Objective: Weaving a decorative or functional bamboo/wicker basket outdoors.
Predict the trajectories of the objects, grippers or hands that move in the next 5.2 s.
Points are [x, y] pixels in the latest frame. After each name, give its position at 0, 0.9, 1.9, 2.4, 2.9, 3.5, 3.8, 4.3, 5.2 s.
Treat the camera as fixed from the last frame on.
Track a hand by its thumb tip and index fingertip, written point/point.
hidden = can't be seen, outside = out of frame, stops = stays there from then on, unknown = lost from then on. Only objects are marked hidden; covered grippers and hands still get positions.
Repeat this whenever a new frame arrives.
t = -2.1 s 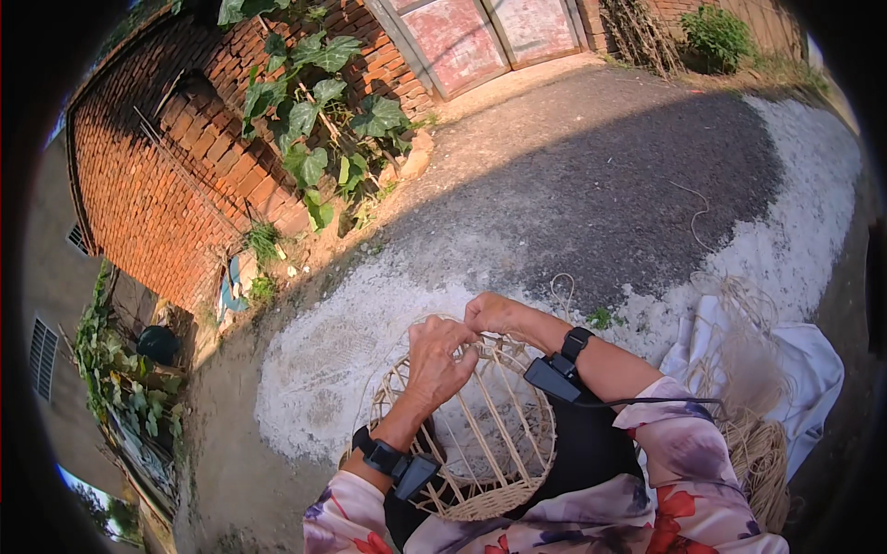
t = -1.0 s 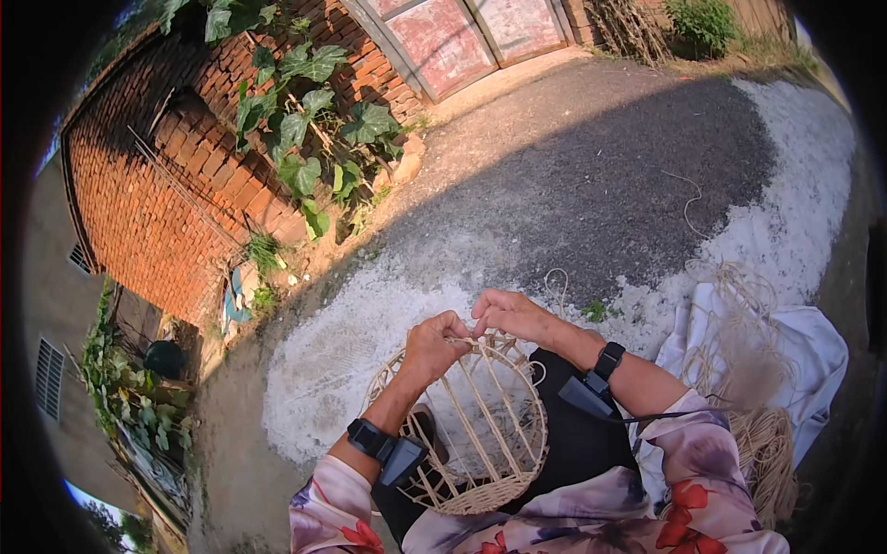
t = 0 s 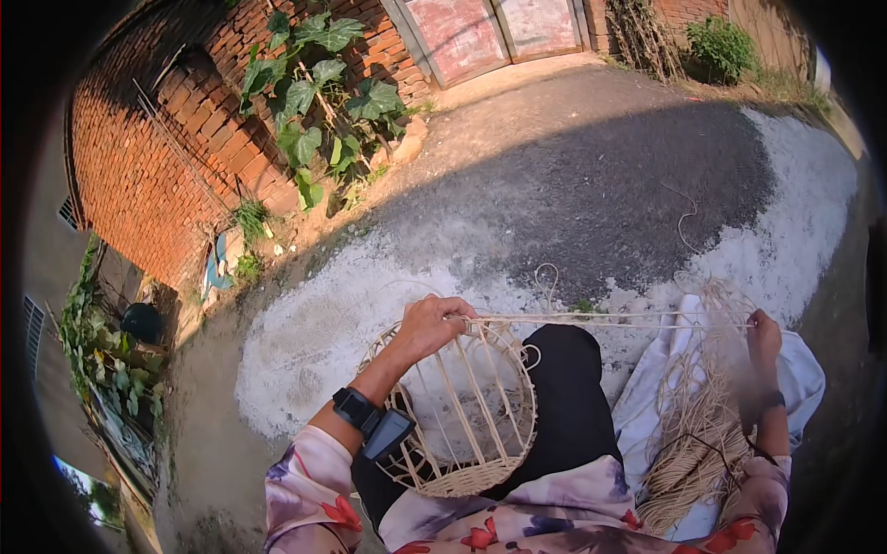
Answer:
long beige weaving cord: [610, 320] [502, 318] [484, 334] [493, 357] [526, 429] [526, 433] stops
left hand: [462, 327]/[469, 318] [463, 327]/[471, 319] [461, 323]/[472, 319] [479, 318]/[474, 319] [464, 338]/[458, 320] [507, 430]/[532, 392] [503, 427]/[529, 402] [511, 422]/[528, 402] [514, 424]/[532, 410]
right hand: [752, 320]/[753, 319] [513, 321]/[508, 310] [502, 349]/[498, 343] [515, 384]/[515, 379] [551, 459]/[547, 452] [550, 460]/[537, 449] [548, 461]/[532, 448] [548, 460]/[544, 454] [547, 467]/[533, 454]

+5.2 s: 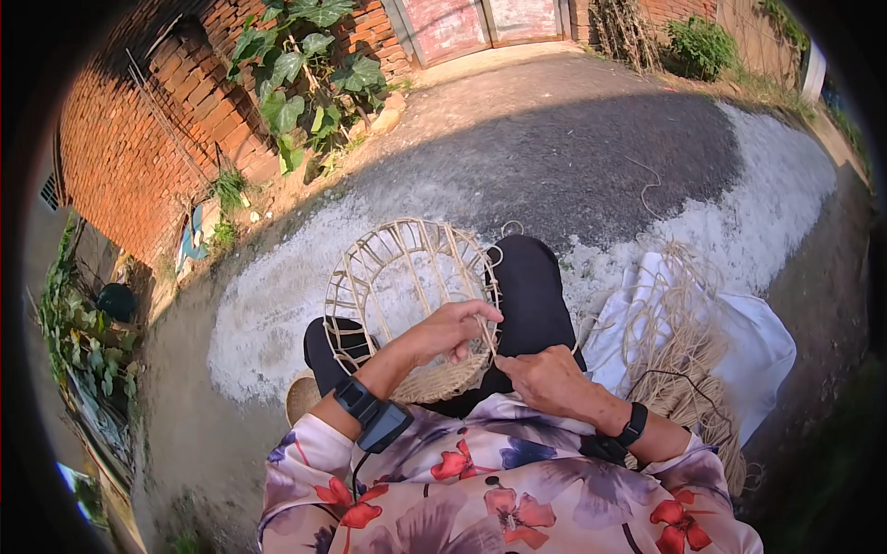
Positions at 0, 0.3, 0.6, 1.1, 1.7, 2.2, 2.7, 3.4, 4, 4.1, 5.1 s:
long beige weaving cord: [492, 346] [490, 347] [491, 347] [494, 356] [493, 342] [487, 331] [488, 328] [485, 334] [461, 332] [455, 332] [309, 302]
left hand: [483, 331]/[499, 321] [481, 331]/[497, 322] [468, 331]/[492, 311] [491, 349]/[501, 316] [487, 349]/[496, 317] [471, 345]/[494, 318] [471, 344]/[491, 312] [475, 348]/[490, 313] [435, 340]/[450, 328] [431, 337]/[447, 325] [218, 425]/[202, 400]
right hand: [516, 378]/[502, 364] [516, 379]/[500, 364] [516, 382]/[507, 369] [511, 383]/[511, 376] [497, 368]/[503, 365] [501, 342]/[503, 338] [496, 340]/[498, 335] [492, 338]/[496, 333] [481, 341]/[480, 337] [474, 344]/[474, 340] [395, 312]/[409, 318]

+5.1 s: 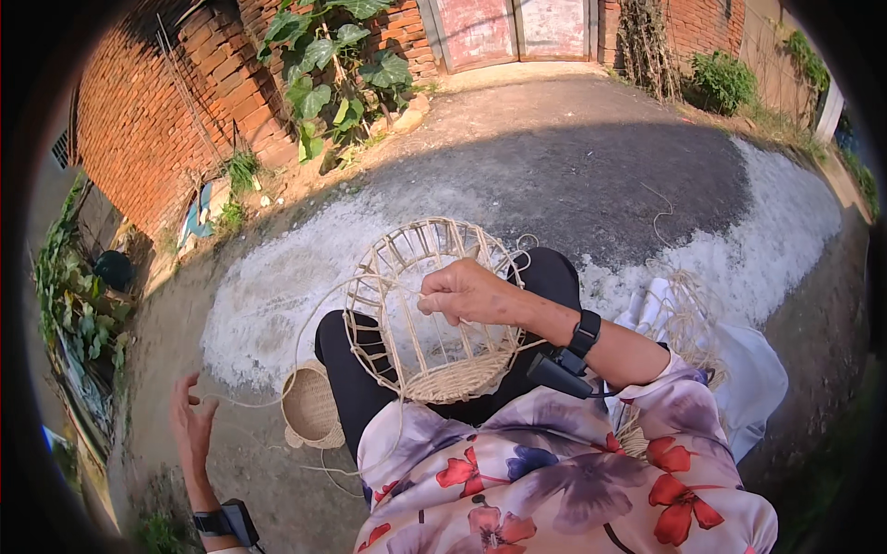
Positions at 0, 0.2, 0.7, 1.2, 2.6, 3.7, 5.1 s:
long beige weaving cord: [333, 291] [371, 299] [367, 295] [340, 366] [347, 349] [353, 354] [357, 371]
left hand: [216, 408]/[201, 381] [434, 389]/[430, 359] [443, 388]/[443, 374] [270, 371]/[275, 371] [441, 376]/[430, 380] [458, 346]/[463, 308] [330, 388]/[330, 372]
right hand: [427, 309]/[439, 317] [425, 310]/[436, 319] [418, 314]/[428, 325] [385, 322]/[399, 325] [513, 356]/[508, 349] [488, 380]/[482, 360] [459, 387]/[447, 370]

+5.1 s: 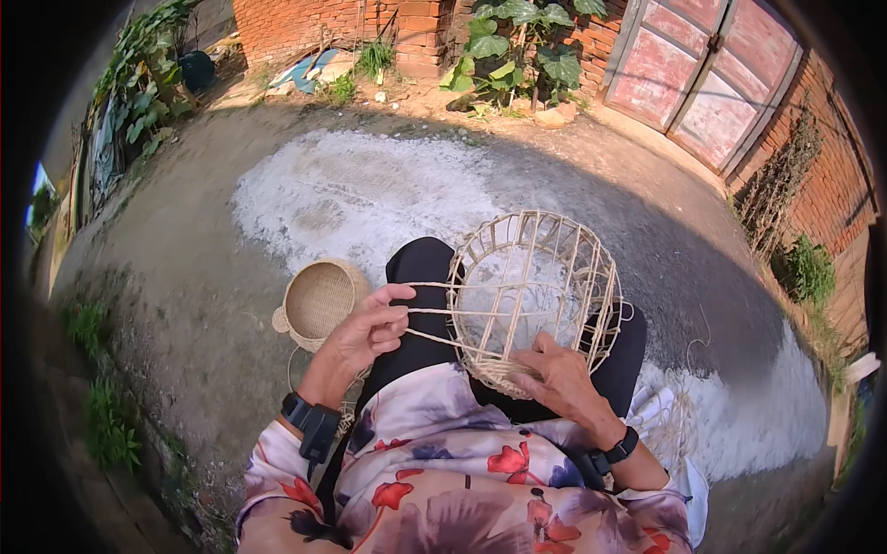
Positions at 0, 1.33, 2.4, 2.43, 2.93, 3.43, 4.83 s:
long beige weaving cord: [432, 310] [460, 308] [463, 336] [455, 335] [319, 392] [455, 352] [448, 291]
left hand: [395, 309]/[401, 293] [445, 321]/[448, 307] [446, 351]/[440, 347] [436, 346]/[425, 347] [219, 428]/[208, 418] [454, 369]/[459, 347] [471, 340]/[478, 332]
right hand: [517, 381]/[515, 360] [508, 313]/[504, 303] [499, 334]/[493, 313] [504, 328]/[499, 306] [601, 321]/[601, 313] [487, 366]/[493, 341] [486, 350]/[490, 345]

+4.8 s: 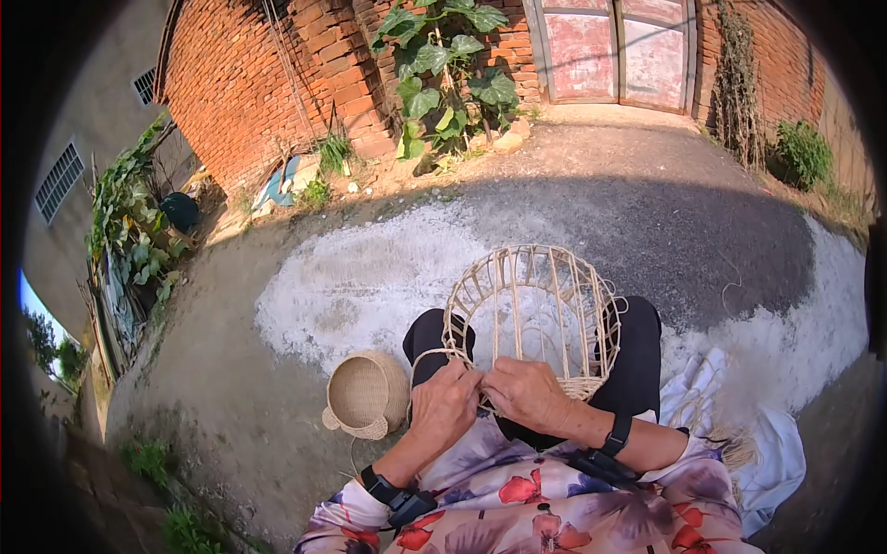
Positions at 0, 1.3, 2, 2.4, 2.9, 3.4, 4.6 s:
long beige weaving cord: [441, 355] [363, 462] [492, 328] [466, 230] [436, 245] [473, 266] [460, 299]
left hand: [476, 389]/[479, 380] [256, 510]/[253, 511] [451, 373]/[462, 365] [462, 274]/[466, 276] [470, 271]/[467, 277] [466, 265]/[465, 275] [455, 265]/[454, 279]
right hand: [491, 393]/[493, 388] [480, 408]/[480, 403] [494, 292]/[493, 309] [482, 235]/[487, 249] [462, 255]/[467, 260] [478, 254]/[481, 255] [460, 309]/[477, 313]

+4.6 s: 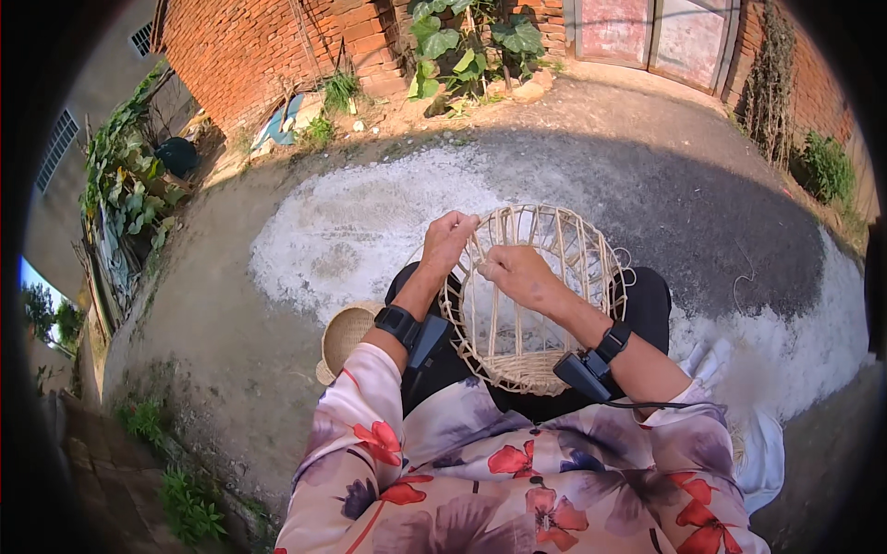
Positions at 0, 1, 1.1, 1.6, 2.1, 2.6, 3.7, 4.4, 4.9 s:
partly woven round basket frame: [534, 299] [546, 300] [544, 302] [552, 313] stops
long beige weaving cord: [478, 259] [487, 348] [490, 360] [497, 363] [493, 354] [508, 361] [502, 384] [500, 387] [372, 396]
left hand: [474, 219]/[471, 234] [467, 329]/[476, 337] [476, 369]/[489, 369] [494, 358]/[498, 362] [491, 358]/[488, 364] [496, 370]/[498, 380] [500, 388]/[492, 397] [504, 406]/[499, 409] [254, 396]/[245, 392]
right hand: [479, 271]/[496, 276] [516, 359]/[517, 355] [517, 363]/[516, 358] [524, 357]/[518, 356] [517, 360]/[511, 357] [541, 347]/[540, 341] [520, 399]/[513, 395] [512, 399]/[507, 392] [502, 405]/[505, 400]

